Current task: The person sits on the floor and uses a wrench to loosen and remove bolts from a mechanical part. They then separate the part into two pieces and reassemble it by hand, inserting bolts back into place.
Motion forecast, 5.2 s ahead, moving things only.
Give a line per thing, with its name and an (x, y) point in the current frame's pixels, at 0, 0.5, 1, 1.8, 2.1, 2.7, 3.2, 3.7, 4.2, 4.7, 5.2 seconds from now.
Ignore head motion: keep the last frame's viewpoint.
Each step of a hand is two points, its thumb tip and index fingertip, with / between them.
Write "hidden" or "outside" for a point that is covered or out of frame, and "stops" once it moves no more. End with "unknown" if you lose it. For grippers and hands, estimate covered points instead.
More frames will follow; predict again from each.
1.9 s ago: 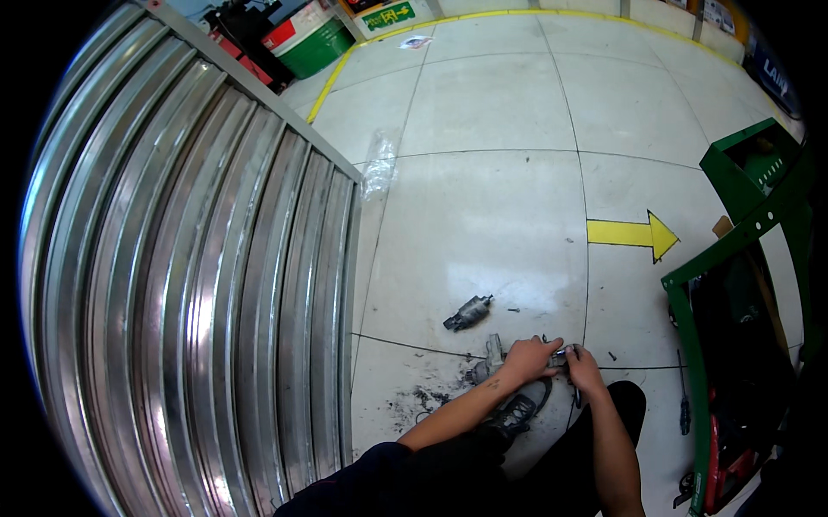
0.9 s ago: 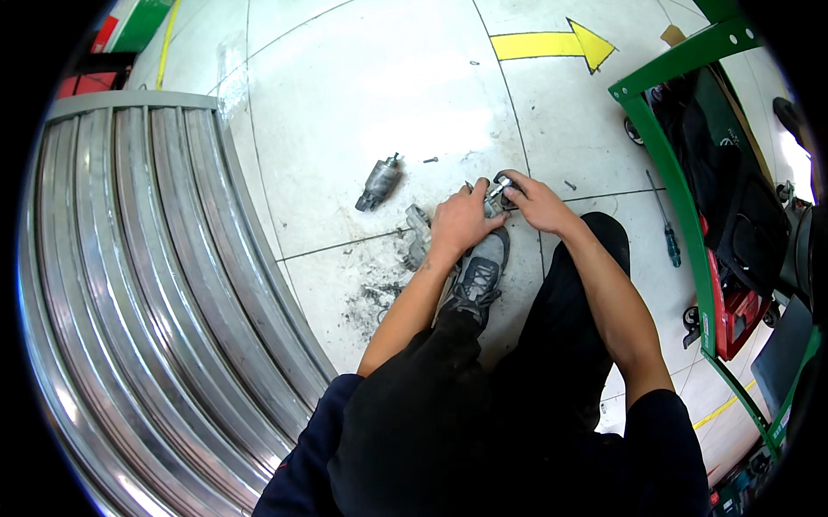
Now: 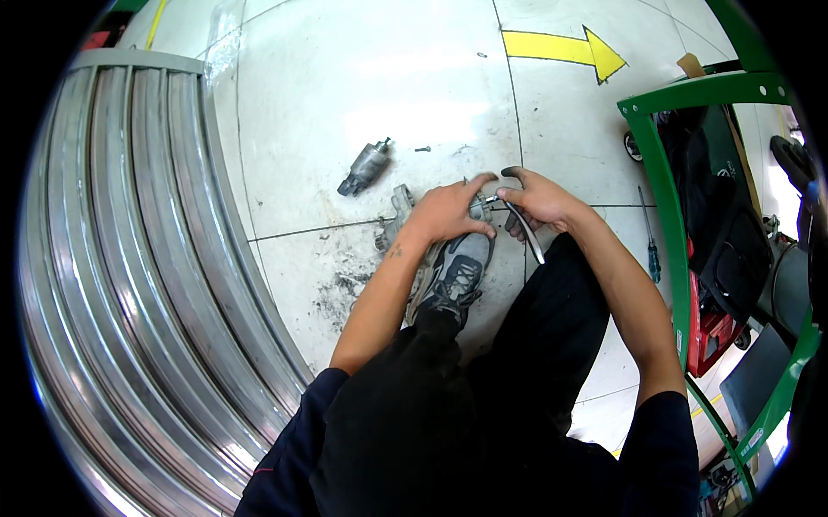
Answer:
chrome ratchet wrench: (523, 225) (522, 210) (507, 220) (518, 231) (526, 227) (497, 198) (521, 209) (527, 231) (505, 164) (519, 171) (513, 176)
left hand: (493, 228)/(490, 184) (494, 204)/(488, 188) (494, 204)/(488, 191) (489, 222)/(475, 178) (493, 226)/(478, 178) (490, 230)/(465, 200) (492, 232)/(475, 199) (499, 226)/(478, 200) stops
right hand: (500, 190)/(503, 203) (503, 194)/(501, 199) (522, 208)/(499, 180) (510, 204)/(496, 186) (510, 205)/(497, 191) (479, 195)/(499, 197) (489, 202)/(505, 201) (486, 206)/(505, 203) (491, 175)/(506, 201) (489, 180)/(504, 202) (483, 182)/(505, 202)

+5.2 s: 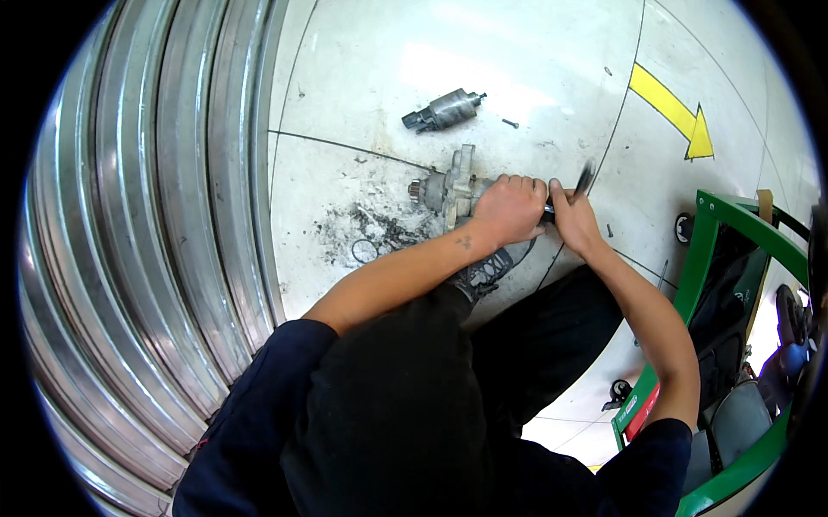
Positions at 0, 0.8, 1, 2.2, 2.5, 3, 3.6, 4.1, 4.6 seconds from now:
chrome ratchet wrench: (577, 194) (564, 189) (579, 201) (570, 250) (581, 186) (581, 189) (572, 179) (575, 210) (582, 194)
right hand: (549, 184)/(556, 212) (549, 201)/(544, 223) (553, 196)/(550, 221) (547, 217)/(553, 210) (551, 192)/(551, 215) stops

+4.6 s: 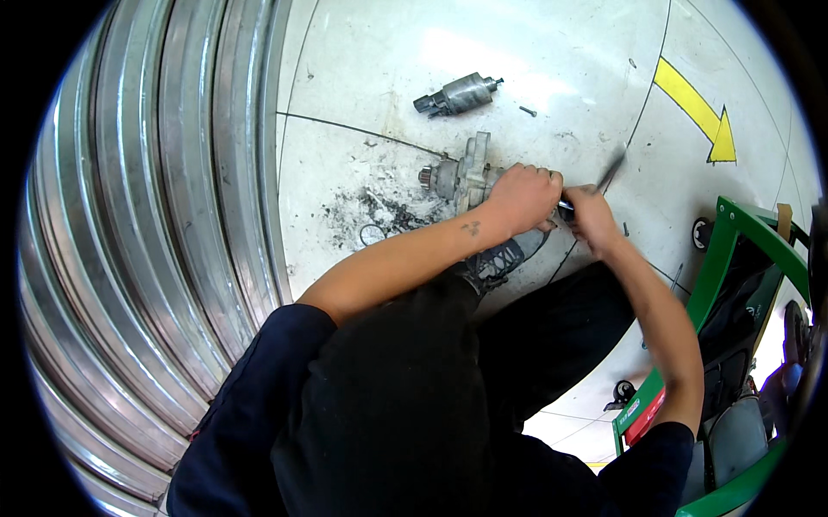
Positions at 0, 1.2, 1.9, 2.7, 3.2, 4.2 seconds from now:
chrome ratchet wrench: (599, 189) (585, 232) (591, 192) (572, 246) (574, 239) (577, 239)
right hand: (563, 188)/(564, 205) (562, 192)/(569, 207) (561, 186)/(565, 207) (548, 204)/(566, 204) (551, 196)/(568, 208) (554, 197)/(564, 203)

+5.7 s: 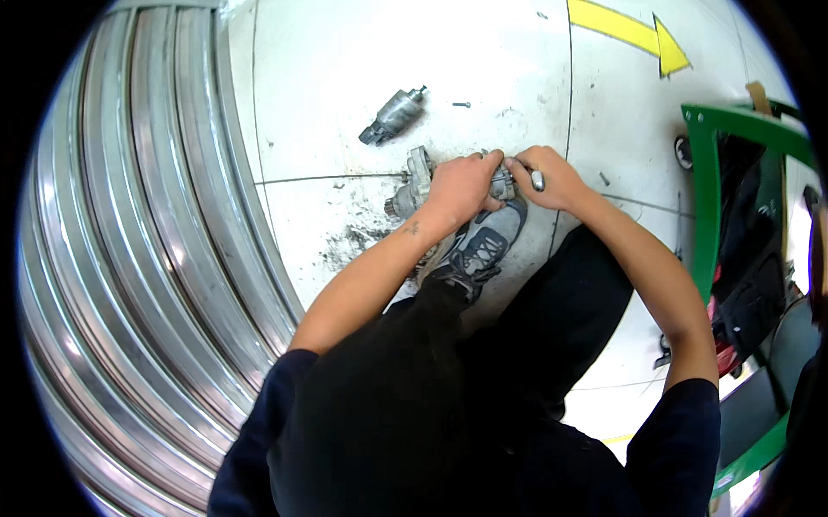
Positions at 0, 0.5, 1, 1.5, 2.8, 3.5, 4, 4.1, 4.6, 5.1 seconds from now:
chrome ratchet wrench: (529, 171) (574, 143) (574, 130) (573, 131) (592, 187) (571, 254) (550, 217) (548, 209) (547, 215) (557, 224)
grey starter motor body: (450, 189) (453, 170) (456, 168) (472, 202) (474, 206) (478, 190) (458, 172) stops
left hand: (497, 202)/(494, 160) (489, 196)/(498, 144) (459, 203)/(477, 148) (463, 224)/(503, 180) (499, 240)/(525, 202) (515, 231)/(529, 175) (503, 213)/(507, 157) (506, 212)/(508, 158) (517, 207)/(505, 165) (534, 198)/(534, 170)
right hand: (506, 164)/(523, 178) (551, 123)/(559, 146) (554, 110)/(560, 135) (554, 110)/(557, 139) (597, 175)/(584, 150) (575, 214)/(564, 228) (539, 207)/(545, 209) (539, 196)/(544, 199) (539, 184)/(544, 186) (546, 167)/(536, 210)

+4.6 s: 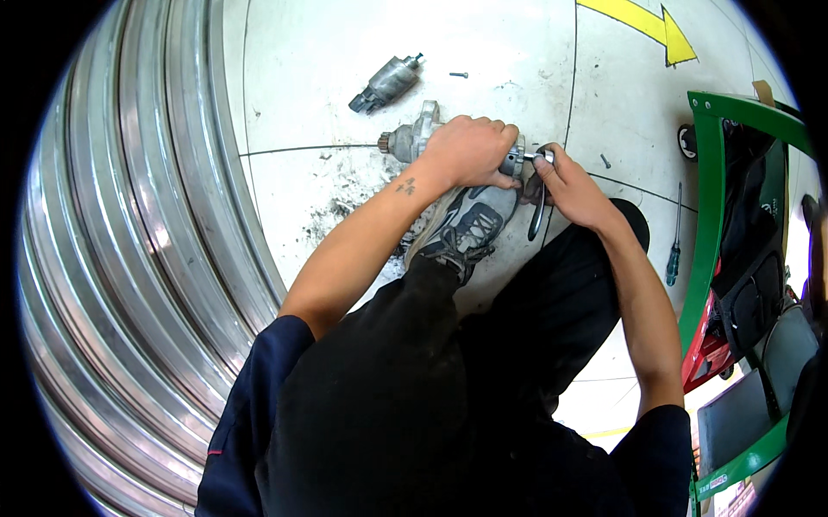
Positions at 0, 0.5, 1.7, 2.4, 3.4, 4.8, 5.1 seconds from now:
chrome ratchet wrench: (542, 194) (554, 201) (542, 185) (543, 193) (548, 193) (559, 177) (558, 124)
left hand: (511, 184)/(500, 140) (529, 175)/(530, 146) (530, 164)/(523, 145) (504, 181)/(490, 140) (507, 176)/(498, 141) stops
right hand: (535, 160)/(540, 164) (543, 143)/(532, 187) (548, 160)/(530, 123) (535, 169)/(536, 148) (526, 172)/(528, 144) (514, 145)/(541, 149) (523, 124)/(543, 161)

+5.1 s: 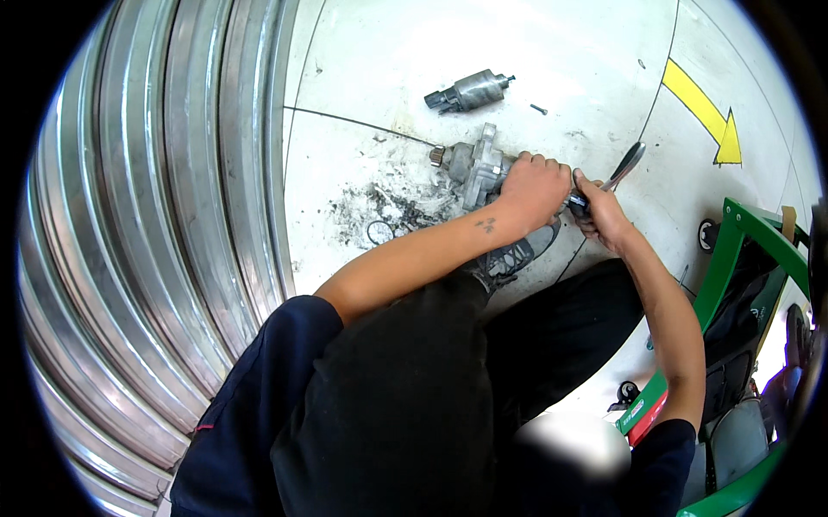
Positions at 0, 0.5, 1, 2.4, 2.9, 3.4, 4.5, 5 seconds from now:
chrome ratchet wrench: (608, 185) (606, 189) (600, 218) (605, 178) (595, 221) (585, 231) (587, 238) (590, 207)
right hand: (577, 173)/(584, 213) (581, 174)/(577, 202) (569, 186)/(577, 205) (567, 182)/(574, 210) (565, 184)/(574, 204) (565, 187)/(571, 198) (565, 189)/(571, 202) (560, 180)/(565, 206)

